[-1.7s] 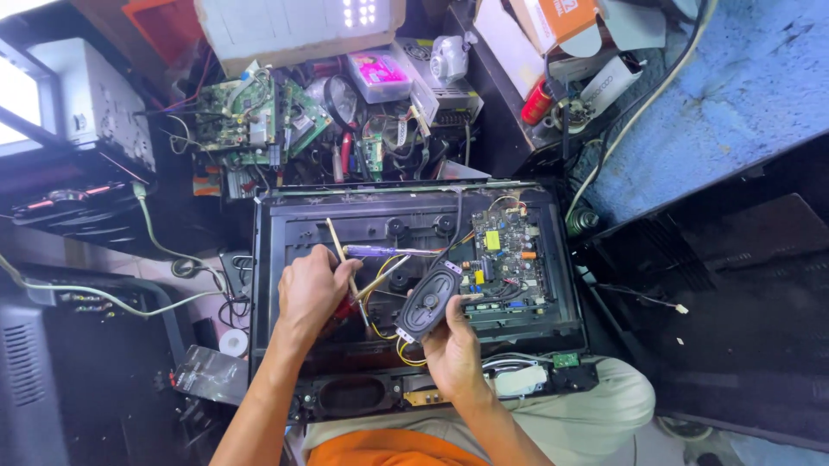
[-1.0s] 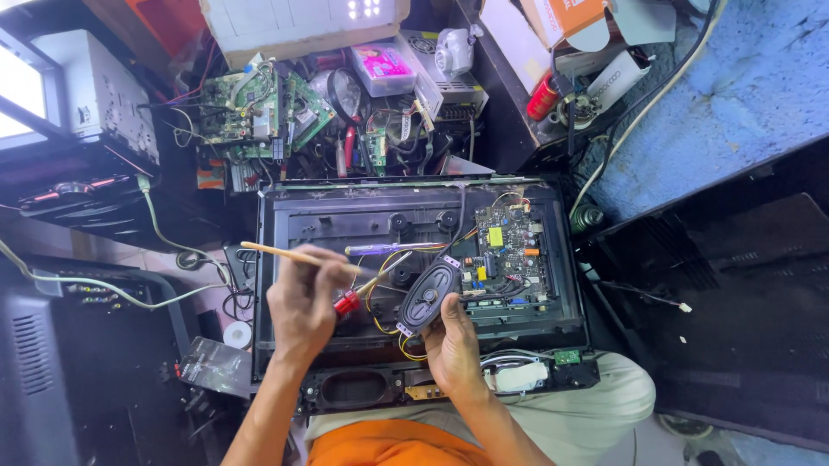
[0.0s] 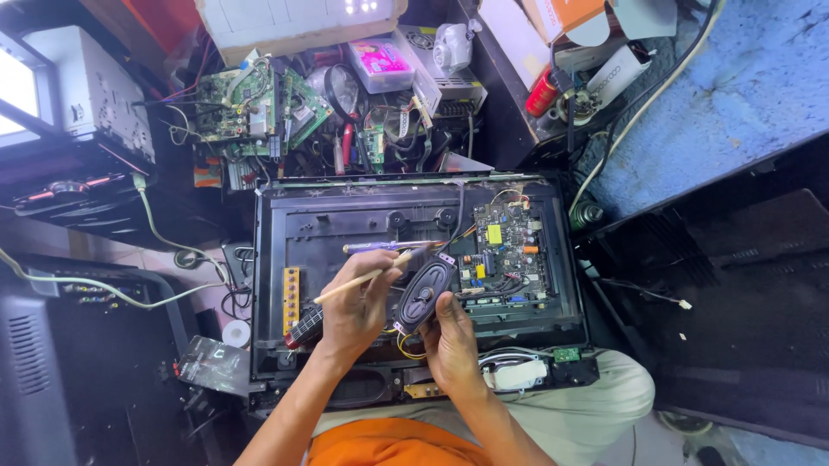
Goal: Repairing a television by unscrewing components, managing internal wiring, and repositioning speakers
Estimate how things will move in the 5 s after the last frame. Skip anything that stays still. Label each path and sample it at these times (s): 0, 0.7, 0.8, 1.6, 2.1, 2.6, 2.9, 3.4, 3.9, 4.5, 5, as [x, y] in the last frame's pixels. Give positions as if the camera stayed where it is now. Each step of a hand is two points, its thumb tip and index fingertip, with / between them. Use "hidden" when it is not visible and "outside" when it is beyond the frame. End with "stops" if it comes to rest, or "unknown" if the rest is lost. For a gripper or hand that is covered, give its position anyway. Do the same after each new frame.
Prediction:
wooden-handled paintbrush: [368, 276] [370, 269] [364, 271] [377, 307] [376, 285] [373, 271] [375, 275] [371, 283] [385, 292] [390, 300] [391, 303]
left hand: [397, 270]/[392, 259] [381, 267]/[384, 267] [370, 261]/[376, 265] [409, 290]/[402, 283] [404, 278]/[398, 273] [391, 271]/[390, 266] [390, 273]/[391, 270] [398, 278]/[393, 276] [407, 289]/[400, 286] [409, 297]/[404, 291] [401, 298]/[392, 302]

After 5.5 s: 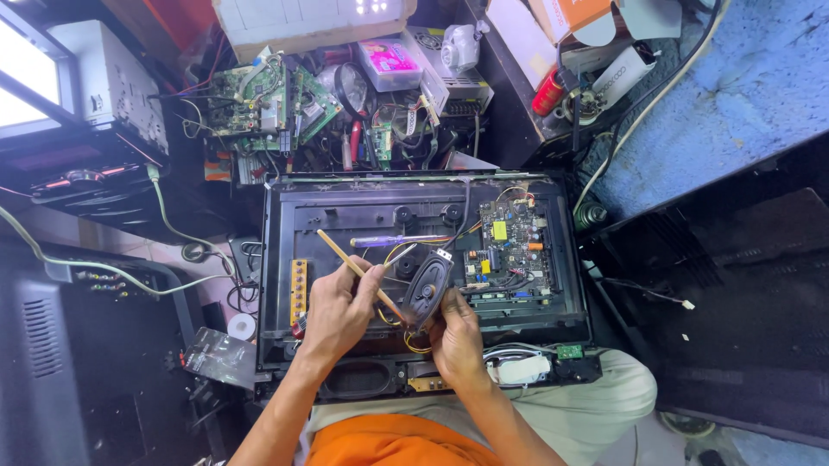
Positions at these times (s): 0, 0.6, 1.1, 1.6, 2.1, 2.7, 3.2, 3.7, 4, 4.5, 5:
wooden-handled paintbrush: [363, 276] [371, 295] [346, 278] [352, 276] [358, 275] [371, 270] [371, 269] [366, 276] [369, 286] [361, 284] [373, 285]
left hand: [382, 269]/[380, 279] [397, 294]/[388, 291] [360, 269]/[361, 282] [371, 267]/[369, 285] [373, 267]/[373, 283] [378, 262]/[384, 270] [382, 258]/[388, 268] [389, 263]/[392, 275] [391, 272]/[394, 282] [389, 275]/[390, 286] [399, 276]/[396, 284]

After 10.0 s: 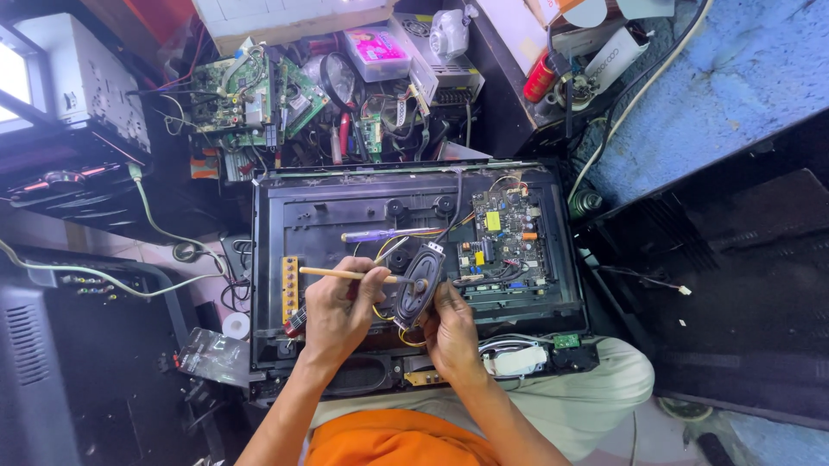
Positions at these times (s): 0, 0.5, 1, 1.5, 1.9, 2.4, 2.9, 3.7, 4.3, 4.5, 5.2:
wooden-handled paintbrush: [361, 276] [357, 280] [361, 278] [337, 271] [344, 282] [352, 287] [349, 297] [322, 300] [336, 310] [328, 311] [331, 302]
left hand: [384, 269]/[384, 280] [378, 269]/[374, 283] [383, 272]/[377, 286] [365, 267]/[354, 285] [381, 279]/[366, 296] [385, 289]/[373, 304] [383, 294]/[370, 306] [342, 288]/[343, 304] [366, 299]/[362, 314] [354, 298]/[354, 311] [352, 285]/[365, 295]
right hand: [442, 286]/[429, 282] [444, 286]/[431, 285] [443, 284]/[430, 282] [440, 293]/[433, 275] [439, 298]/[440, 273] [435, 297]/[439, 271] [435, 296]/[438, 270] [438, 296]/[435, 275] [440, 294]/[436, 273] [439, 293]/[436, 274] [431, 289]/[433, 265]

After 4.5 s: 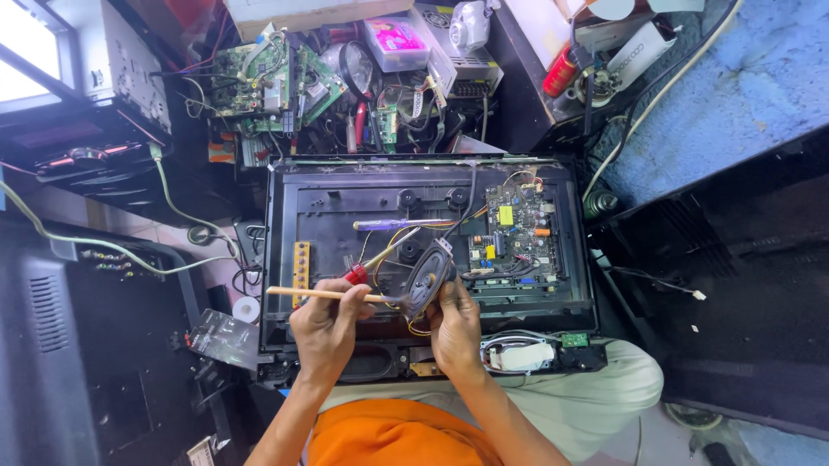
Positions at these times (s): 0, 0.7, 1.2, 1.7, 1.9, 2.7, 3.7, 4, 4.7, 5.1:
black oval speaker: [426, 280] [421, 276] [415, 276] [416, 279] [417, 277] [385, 293] [395, 296] stops
wooden-handled paintbrush: [337, 295] [341, 286] [340, 300] [369, 244] [365, 241] [349, 230] [352, 227] [354, 229] [347, 219] [347, 219]
left hand: [363, 284]/[362, 297] [362, 270]/[374, 282] [373, 281]/[362, 274] [357, 260]/[382, 233] [352, 250]/[378, 229] [370, 292]/[367, 263] [354, 255]/[338, 248] [350, 250]/[341, 237] [347, 268]/[354, 248] [341, 258]/[326, 249]
right hand: [447, 286]/[445, 267] [440, 281]/[442, 258] [430, 284]/[430, 255] [429, 283]/[434, 262] [433, 281]/[434, 261] [384, 309]/[398, 273] [410, 294]/[403, 270] stops

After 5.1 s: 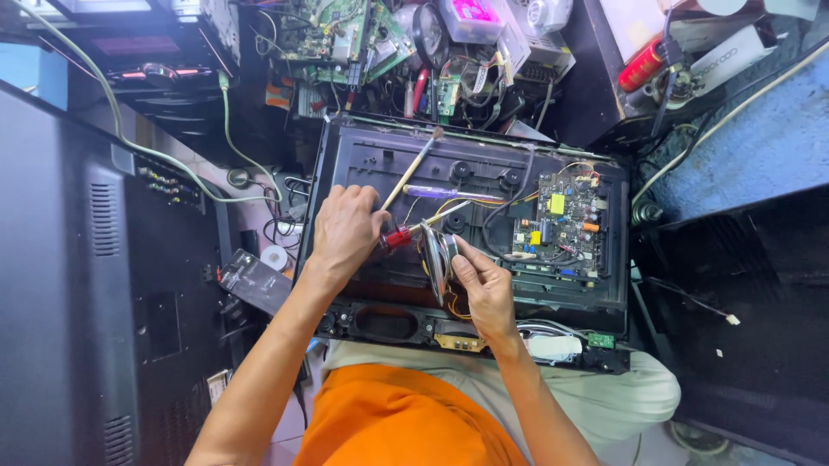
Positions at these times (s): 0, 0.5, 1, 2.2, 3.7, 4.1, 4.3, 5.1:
wooden-handled paintbrush: [403, 179] [393, 170] [346, 197] [358, 351] [378, 312] [372, 321] [339, 297] [412, 187]
left hand: [386, 215]/[373, 203] [377, 195]/[365, 195] [340, 203]/[346, 195] [364, 347]/[356, 350] [383, 297]/[378, 308] [376, 305]/[374, 316] [335, 300]/[343, 300] [374, 206]/[387, 195]

